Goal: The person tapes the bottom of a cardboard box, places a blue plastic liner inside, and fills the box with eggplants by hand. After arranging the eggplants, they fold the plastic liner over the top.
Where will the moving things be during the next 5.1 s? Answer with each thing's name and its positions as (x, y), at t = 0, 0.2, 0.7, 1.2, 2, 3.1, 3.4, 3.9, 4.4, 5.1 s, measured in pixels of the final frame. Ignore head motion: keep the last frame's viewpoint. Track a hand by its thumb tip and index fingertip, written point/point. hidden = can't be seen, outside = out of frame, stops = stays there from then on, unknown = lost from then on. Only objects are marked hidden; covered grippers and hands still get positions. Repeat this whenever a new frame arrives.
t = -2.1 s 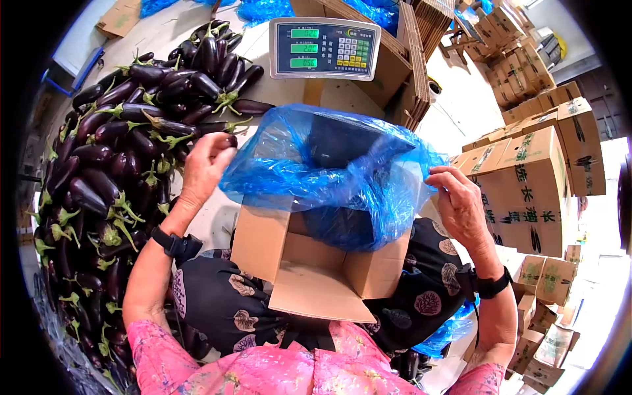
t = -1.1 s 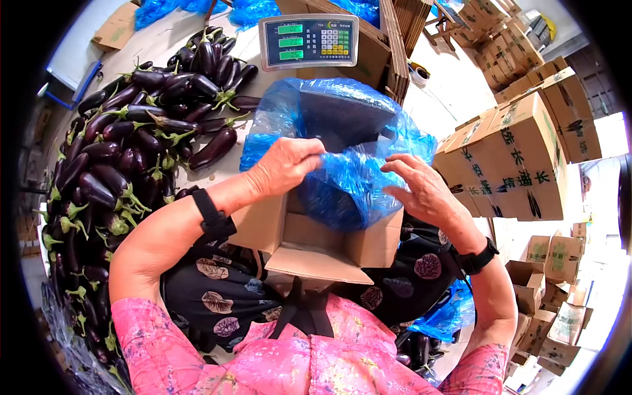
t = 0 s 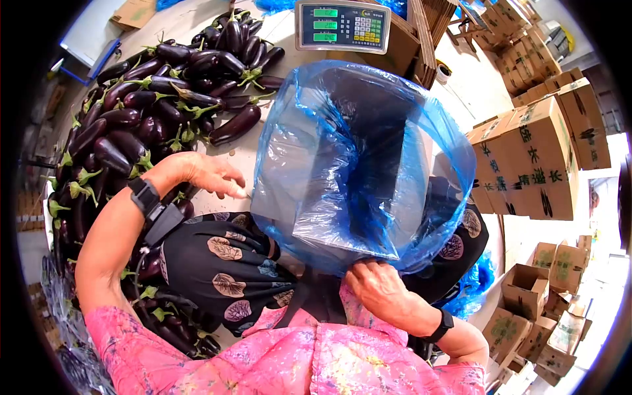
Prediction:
open cardboard box: (354, 170) (355, 170) (353, 176) (343, 185) (341, 182) (339, 150) (334, 162) (296, 157) stops
blue plastic liner: (357, 168) (358, 167) (353, 171) (342, 178) (341, 179) (333, 134) (330, 154) (289, 156) stops
large purple eggplant: hidden hidden hidden hidden hidden hidden hidden hidden (166, 336) (164, 308)
left hand: (243, 196)/(239, 190) (273, 172)/(275, 172) (268, 181)/(278, 180) (271, 200)/(271, 202) (274, 204)/(274, 205) (290, 102)/(300, 100) (280, 113)/(287, 111) (246, 152)/(251, 154) (185, 340)/(170, 345) (164, 326)/(176, 311)
right hand: (359, 288)/(353, 277) (362, 276)/(352, 262) (427, 216)/(435, 205) (401, 153)/(406, 150) (329, 158)/(327, 151) (423, 80)/(418, 79) (416, 85)/(415, 78) (352, 180)/(345, 174) (333, 196)/(326, 190) (288, 158)/(289, 158)

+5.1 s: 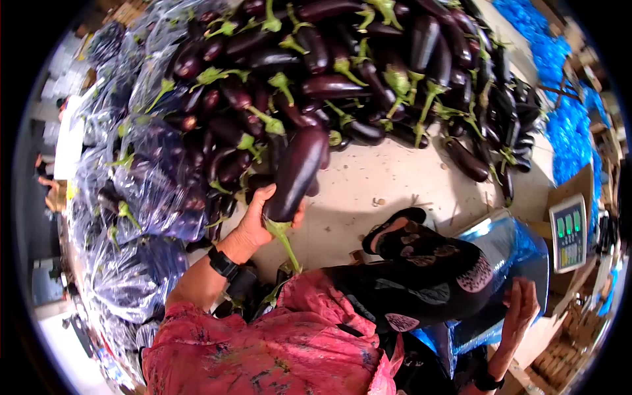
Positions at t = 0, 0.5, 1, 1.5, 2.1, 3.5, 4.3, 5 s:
large purple eggplant: (296, 176) (554, 295) hidden hidden hidden hidden hidden hidden
long-stemmed dark eggplant: (304, 173) (304, 173) (304, 173) (326, 176) (500, 188) hidden hidden hidden
slender blackish eggplant: (275, 153) (275, 153) (275, 153) (275, 153) hidden (317, 157) (280, 254) (276, 257)
plump reddish-purple eggplant: (276, 184) (276, 184) (276, 184) (276, 184) (276, 184) (276, 184) (276, 184) (305, 188)
left hand: (270, 182)/(299, 192) (516, 291)/(544, 247) (290, 201)/(288, 198) (330, 171)/(326, 175) (498, 212)/(504, 159) (316, 153)/(314, 146) (289, 262)/(282, 244) (307, 192)/(306, 179)
right hand: (517, 284)/(513, 281) (580, 287)/(559, 267) (494, 283)/(483, 273) (477, 294)/(473, 286) (547, 291)/(532, 280) (479, 290)/(479, 288) (473, 302)/(469, 299) (472, 304)/(471, 302)

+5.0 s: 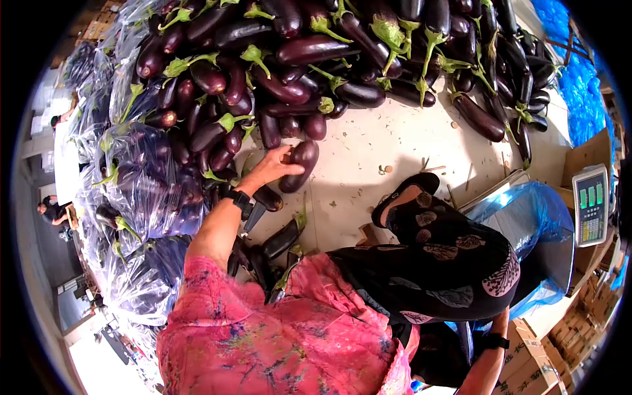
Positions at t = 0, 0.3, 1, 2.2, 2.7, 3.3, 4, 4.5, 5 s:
plump reddish-purple eggplant: (299, 166) (324, 153) (567, 164) (591, 323) (545, 343) hidden hidden hidden hidden
purple eggplant with yellowish tip: (267, 197) (267, 197) hidden hidden hidden (269, 190) (322, 202) (411, 187) hidden
left hand: (302, 170)/(300, 155) (303, 133)/(334, 135) (564, 120)/(544, 116) (579, 336)/(602, 295) (531, 322)/(550, 342) (257, 169)/(255, 166) (307, 196)/(327, 197) (383, 184)/(394, 156) (593, 271)/(598, 216)
right hand: (491, 279)/(490, 276) (492, 276)/(491, 271) (535, 288)/(538, 274) (571, 305)/(563, 286) (538, 318)/(546, 296) (494, 276)/(483, 264) (492, 284)/(484, 270) (487, 258)/(482, 253) (572, 296)/(564, 268)

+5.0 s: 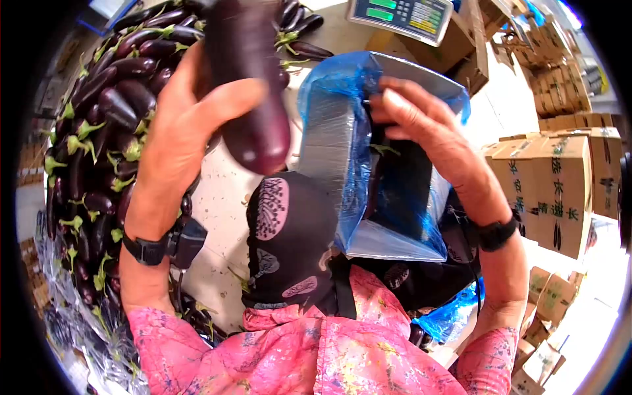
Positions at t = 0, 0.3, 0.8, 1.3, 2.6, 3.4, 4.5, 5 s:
purple eggplant with yellowish tip: (247, 84) (417, 150) (390, 186) hidden hidden hidden hidden hidden
thick dark eggplant with green cap: hidden hidden hidden hidden (147, 216) (417, 156) hidden hidden
left hand: (259, 84)/(251, 41) (386, 132)/(385, 103) (269, 155)/(274, 148) (234, 232)/(237, 229) (146, 242)/(126, 202) (398, 161)/(424, 142) (180, 315)/(170, 314) (181, 291)/(165, 292)
right hand: (393, 98)/(379, 89) (414, 145)/(403, 111) (375, 162)/(379, 156) (384, 161)/(375, 164) (435, 124)/(454, 112) (435, 123)/(446, 123) (390, 133)/(392, 127) (308, 227)/(302, 204)

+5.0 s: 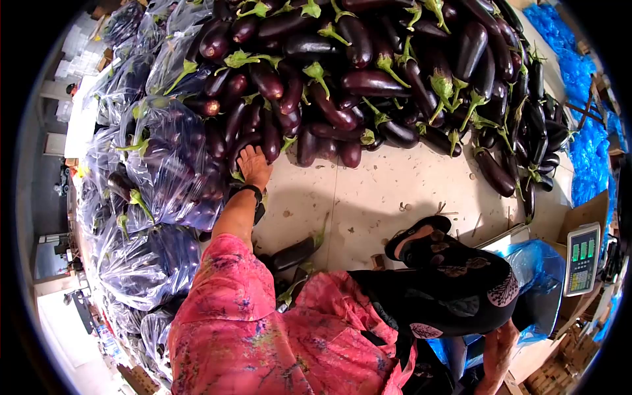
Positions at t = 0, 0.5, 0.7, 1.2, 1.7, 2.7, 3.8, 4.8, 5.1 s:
scratched purple eggplant: (247, 153) (290, 185) (304, 210) (570, 339) (534, 334) hidden hidden hidden hidden
dark eggplant: hidden hidden hidden hidden hidden (263, 195) (306, 242) stops
small dark eggplant: hidden hidden hidden hidden hidden (265, 174) (279, 189) hidden hidden
left hand: (270, 168)/(258, 150) (281, 178)/(289, 181) (286, 200)/(308, 205) (582, 348)/(586, 279) (529, 215)/(525, 206) (261, 191)/(264, 197) (280, 202)/(267, 185) (245, 217)/(233, 209) (252, 221)/(253, 219)
right hand: (489, 323)/(493, 306) (511, 322)/(508, 318) (515, 320)/(514, 314) unknown

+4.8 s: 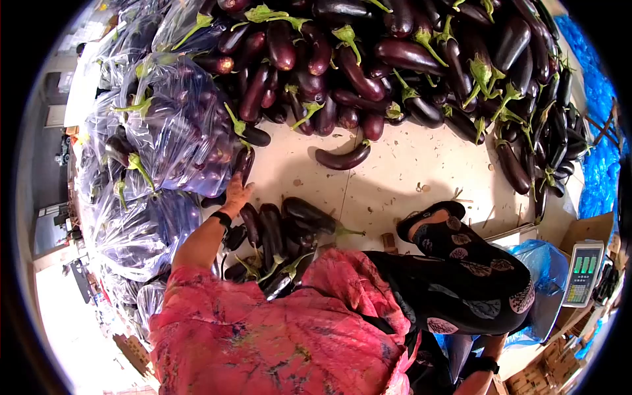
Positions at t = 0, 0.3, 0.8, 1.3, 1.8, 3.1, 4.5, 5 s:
long purple eggplant with dry stem: (243, 164) (253, 166) (298, 164) (379, 164) (466, 171) (568, 291) (552, 340) (557, 338)
left hand: (252, 183)/(240, 174) (259, 188)/(260, 186) (285, 166)/(299, 168) (342, 146)/(375, 169) (434, 213)/(432, 155) (570, 297)/(572, 265) (568, 300)/(593, 322) (581, 324)/(587, 309)
right hand: (495, 318)/(500, 305) (495, 322)/(500, 310) (495, 318)/(501, 306) (497, 306)/(502, 293) (498, 301)/(508, 295) (524, 340)/(529, 325) (523, 367)/(544, 331) (517, 360)/(541, 332)

